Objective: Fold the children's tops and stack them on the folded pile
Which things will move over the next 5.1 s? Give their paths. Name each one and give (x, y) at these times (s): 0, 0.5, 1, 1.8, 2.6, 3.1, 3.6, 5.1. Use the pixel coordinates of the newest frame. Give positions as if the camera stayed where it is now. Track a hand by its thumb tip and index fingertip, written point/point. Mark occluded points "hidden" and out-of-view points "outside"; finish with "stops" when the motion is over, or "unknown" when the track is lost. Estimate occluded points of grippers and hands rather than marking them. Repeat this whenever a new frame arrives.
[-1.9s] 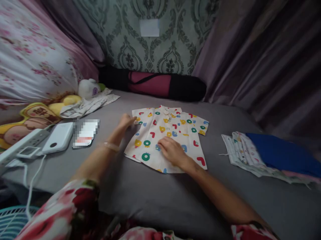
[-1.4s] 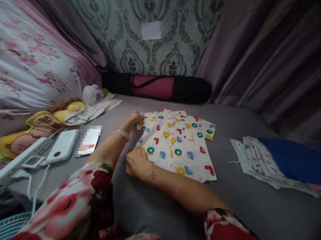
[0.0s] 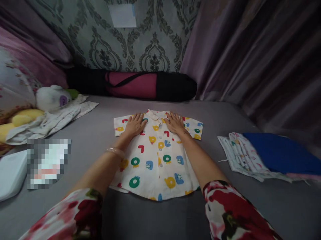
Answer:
left hand: (146, 121)/(143, 115) (139, 140)/(137, 130) (152, 160)/(152, 146) (154, 212)/(154, 194) (141, 184)/(142, 171) (127, 175)/(126, 164) (128, 177)/(126, 164) (125, 179)/(127, 165)
right hand: (165, 119)/(167, 114) (185, 127)/(186, 121) (172, 145)/(171, 135) (169, 210)/(161, 199) (157, 186)/(153, 170) (150, 159)/(150, 145) (151, 130)/(154, 122) (144, 117)/(146, 111)

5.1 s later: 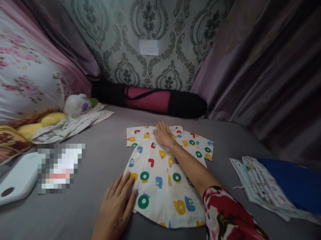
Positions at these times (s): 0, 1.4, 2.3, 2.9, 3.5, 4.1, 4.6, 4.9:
left hand: (134, 194)/(136, 178) (134, 193)/(133, 178) (174, 206)/(172, 188) (214, 151)/(211, 151) (215, 148)/(211, 146) (201, 130)/(200, 131) unknown
right hand: (156, 129)/(158, 123) (161, 135)/(163, 128) (192, 189)/(192, 170) (213, 186)/(212, 189) (214, 194)/(212, 192) (213, 204)/(207, 180) (205, 212)/(196, 187) (203, 213)/(191, 195)

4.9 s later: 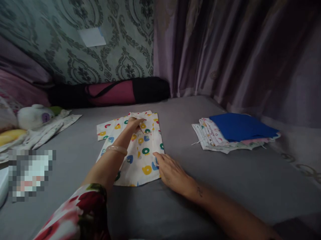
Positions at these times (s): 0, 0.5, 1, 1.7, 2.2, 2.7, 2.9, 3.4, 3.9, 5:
left hand: (144, 119)/(140, 119) (141, 125)/(139, 119) (150, 160)/(151, 150) (160, 175)/(164, 161) (162, 181)/(167, 164) (149, 167)/(156, 159) (142, 162)/(149, 154) (136, 159)/(142, 151) (129, 154)/(135, 149) (103, 159)/(99, 164)
right hand: (162, 167)/(153, 158) (158, 148)/(156, 140) (151, 142)/(149, 138) (147, 120)/(153, 114) (138, 121)/(141, 115) (135, 124)/(137, 118) (136, 122)/(139, 116) (144, 118)/(147, 114) (145, 132)/(149, 124) (136, 143)/(141, 146)

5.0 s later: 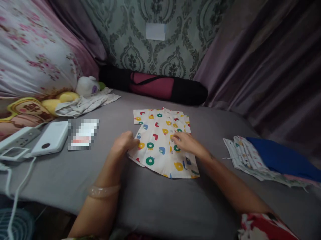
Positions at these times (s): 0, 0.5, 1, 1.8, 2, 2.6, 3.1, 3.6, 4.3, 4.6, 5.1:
white children's shirt with colorful letter print: (162, 140) (162, 139) (163, 138) (171, 141) stops
left hand: (138, 142)/(134, 145) (137, 146)/(132, 148) (138, 147)/(134, 145) (157, 147)/(153, 145) (162, 144)/(154, 148) (157, 158)/(160, 141) (157, 159)/(161, 144) (157, 163)/(162, 147) (157, 164)/(163, 148) (157, 164)/(162, 148) (150, 133)/(151, 134)
right hand: (172, 138)/(174, 142) (134, 117)/(135, 116) (135, 116)/(134, 115) (169, 113)/(168, 107) (173, 118)/(173, 114) (157, 115)/(159, 110) (157, 112)/(159, 108) (157, 113)/(160, 109) (167, 115)/(171, 113) (174, 114)/(180, 112) (167, 121)/(169, 116)

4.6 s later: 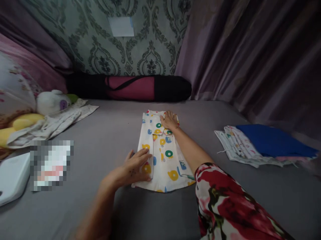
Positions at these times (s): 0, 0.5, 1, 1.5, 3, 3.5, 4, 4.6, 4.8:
white children's shirt with colorful letter print: (161, 148) (161, 148) (161, 148) (161, 148) (163, 146) (162, 138) stops
left hand: (149, 178)/(153, 157) (134, 145)/(137, 144) (127, 143)/(130, 141) (137, 146)/(138, 145) (139, 168)/(142, 165) (141, 150)/(138, 153) (141, 150)/(138, 145) (165, 164)/(164, 150) (163, 162)/(162, 148)
right hand: (161, 115)/(167, 111) (154, 125)/(156, 118) (127, 163)/(128, 147) (135, 183)/(135, 159) (191, 167)/(181, 164) (185, 152)/(184, 144) (188, 153)/(184, 144) (171, 167)/(166, 153) (172, 167)/(167, 152)

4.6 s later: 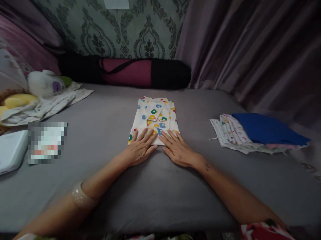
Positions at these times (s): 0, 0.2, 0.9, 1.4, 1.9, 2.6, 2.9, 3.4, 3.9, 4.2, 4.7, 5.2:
left hand: (157, 147)/(158, 134) (155, 145)/(156, 133) (139, 131)/(140, 124) (127, 123)/(132, 122) (123, 121)/(130, 123) (132, 128)/(134, 126) (142, 138)/(146, 132) (145, 144)/(148, 135) (145, 145)/(148, 135) (145, 144)/(148, 135) (146, 143)/(149, 135) (148, 143)/(149, 136)
right hand: (163, 150)/(159, 137) (163, 149)/(160, 136) (163, 142)/(155, 130) unknown

